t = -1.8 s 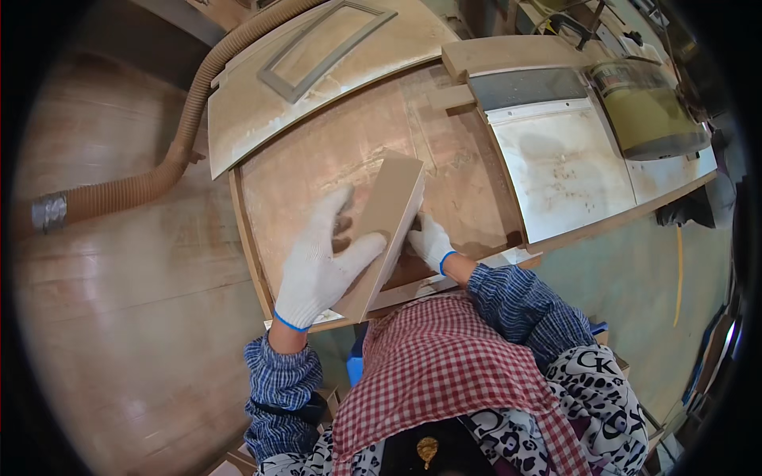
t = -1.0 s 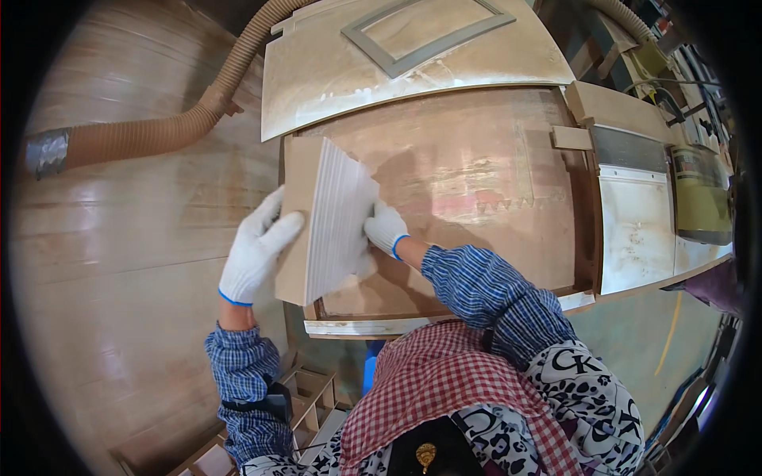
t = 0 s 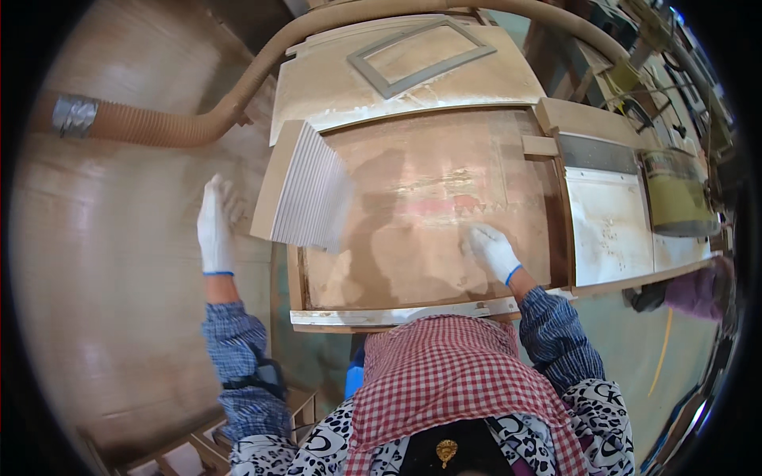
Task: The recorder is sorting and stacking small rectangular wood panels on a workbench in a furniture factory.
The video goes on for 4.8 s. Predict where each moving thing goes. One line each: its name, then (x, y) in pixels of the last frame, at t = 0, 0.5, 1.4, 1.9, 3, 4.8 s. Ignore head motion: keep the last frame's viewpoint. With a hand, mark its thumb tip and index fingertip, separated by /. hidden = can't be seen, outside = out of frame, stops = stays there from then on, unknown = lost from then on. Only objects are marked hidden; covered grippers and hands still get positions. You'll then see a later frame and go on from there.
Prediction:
tall stack of wood panels: (302, 190) (331, 186) (304, 198) stops
small wood panel: (539, 146) (539, 146) (539, 146) (539, 146) (535, 152) (504, 286)
left hand: (216, 191)/(225, 183) (308, 231)/(324, 214) (277, 249)/(298, 225) (340, 276)/(340, 280) (511, 146)/(511, 147) (453, 281)/(450, 270)
right hand: (471, 234)/(464, 230) (368, 126)/(361, 135) (353, 148)/(348, 161) (495, 273)/(492, 264) (514, 279)/(519, 286) (505, 281)/(508, 275)

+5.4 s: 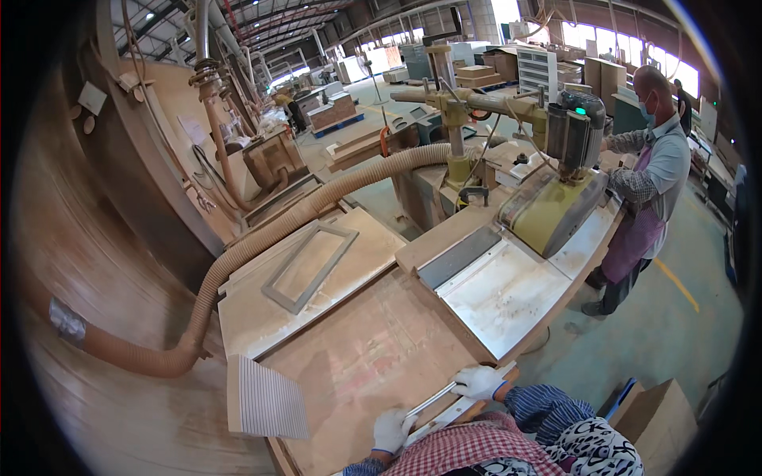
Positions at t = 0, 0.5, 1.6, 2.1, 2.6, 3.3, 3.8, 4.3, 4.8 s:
small wood panel: hidden hidden hidden (414, 285) (414, 285) (414, 285) (414, 285) (416, 353) (426, 404)
left hand: (417, 417)/(413, 413) (417, 420)/(415, 412) (412, 419)/(410, 413) (410, 418)/(409, 411) (412, 418)/(409, 412) (415, 419)/(413, 412) (408, 380)/(399, 368) (405, 377)/(400, 365) (409, 419)/(409, 407)

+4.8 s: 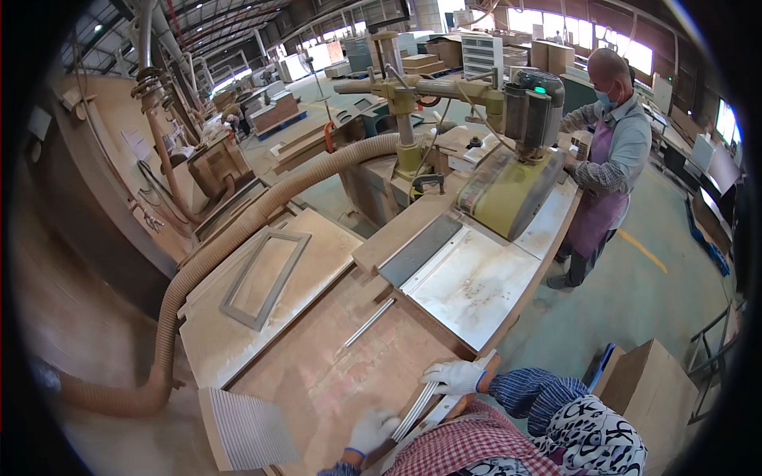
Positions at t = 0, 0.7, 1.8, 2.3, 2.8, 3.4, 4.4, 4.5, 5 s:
small wood panel: (368, 324) (386, 355) (405, 408) hidden hidden hidden hidden hidden hidden
small wood panel: hidden hidden (373, 290) (365, 310) (377, 378) (407, 405) hidden hidden hidden
small wood panel: hidden hidden hidden hidden hidden hidden (374, 298) (366, 307) (382, 375)
left hand: (396, 423)/(394, 411) (367, 378)/(364, 373) (400, 428)/(401, 419) (371, 348)/(361, 327) (388, 398)/(377, 385) (391, 401)/(387, 385) (374, 337)/(353, 311) (372, 342)/(355, 317) (374, 400)/(359, 380)

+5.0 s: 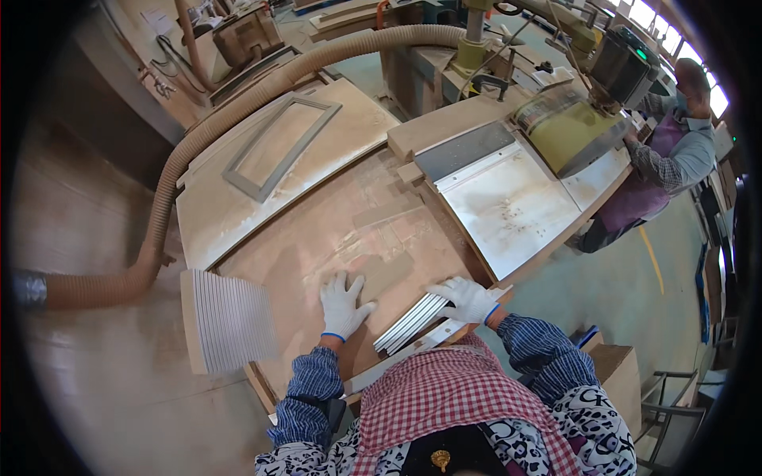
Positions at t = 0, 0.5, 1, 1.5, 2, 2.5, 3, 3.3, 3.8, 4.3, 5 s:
small wood panel: (385, 276) (381, 286) (378, 266) (389, 273) (392, 276) (392, 283) (403, 312) hidden hidden hidden hidden
small wood panel: (387, 212) (387, 212) (387, 212) (387, 212) (387, 212) (387, 212) (387, 212) (389, 209) (383, 264) (390, 283) (387, 300)
left hand: (370, 302)/(359, 276) (349, 297)/(342, 286) (363, 286)/(355, 279) (376, 291)/(370, 283) (380, 300)/(371, 292) (389, 308)/(377, 298) (397, 307)/(394, 292) (373, 233)/(353, 198) (368, 289)/(357, 265) (361, 312)/(361, 289) (364, 316)/(361, 309)
right hand: (440, 314)/(430, 289) (439, 313)/(429, 288) (438, 312)/(429, 288) (437, 312)/(428, 288) (438, 313)/(428, 288) (439, 314)/(429, 287) (441, 328)/(427, 290) (439, 332)/(425, 295) (441, 328)/(429, 293) (424, 295)/(423, 259) (411, 282)/(407, 278)

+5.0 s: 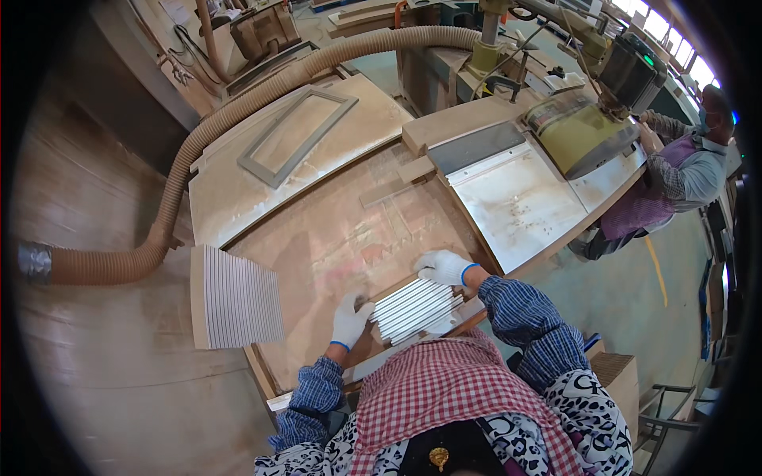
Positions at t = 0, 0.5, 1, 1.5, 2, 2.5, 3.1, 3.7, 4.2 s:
small wood panel: (383, 192) (383, 192) (383, 192) (414, 179) (378, 192) (393, 211) (400, 279) hidden hidden
left hand: (371, 304)/(368, 297) (359, 290)/(359, 286) (367, 291)/(361, 289) (419, 191)/(408, 171) (359, 209)/(352, 193) (378, 232)/(369, 214) (375, 300)/(371, 288) (373, 300)/(367, 284) (370, 308)/(364, 292)
right hand: (420, 273)/(416, 269) (412, 262)/(412, 260) (420, 269)/(422, 269) (422, 279)/(421, 277) (423, 274)/(423, 275) (425, 276)/(422, 274) (427, 263)/(420, 260) (441, 257)/(430, 255) (441, 263)/(435, 254)

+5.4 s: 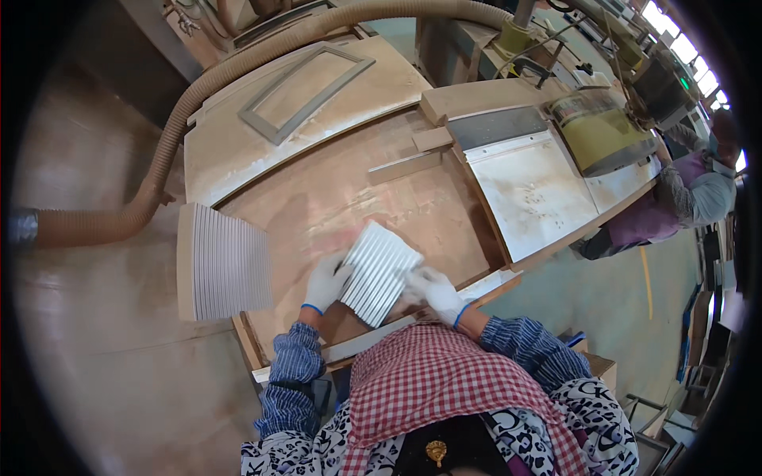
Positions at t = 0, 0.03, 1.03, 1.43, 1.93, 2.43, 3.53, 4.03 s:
short stack of white-edged wood panels: (379, 273) (371, 271) (387, 244) (304, 264) (269, 267) stops
small wood panel: (402, 168) (402, 168) (402, 168) (402, 168) (402, 168) (402, 168) (395, 284) (387, 279)
small wood panel: (433, 139) (433, 139) (433, 139) (433, 139) (433, 139) (433, 139) (407, 163) (385, 217)
left hand: (353, 270)/(350, 257) (344, 269)/(342, 257) (388, 254)/(366, 234) (303, 273)/(287, 254) (268, 306)/(253, 294) (294, 329)/(287, 318) (386, 320)/(373, 277) (361, 305)/(346, 287)
right hand: (407, 276)/(405, 284) (403, 270)/(400, 278) (405, 245)/(397, 247) (320, 261)/(324, 257) (287, 274)/(297, 273) (295, 266)/(300, 267) (398, 177)/(399, 179) (400, 220)/(380, 205)

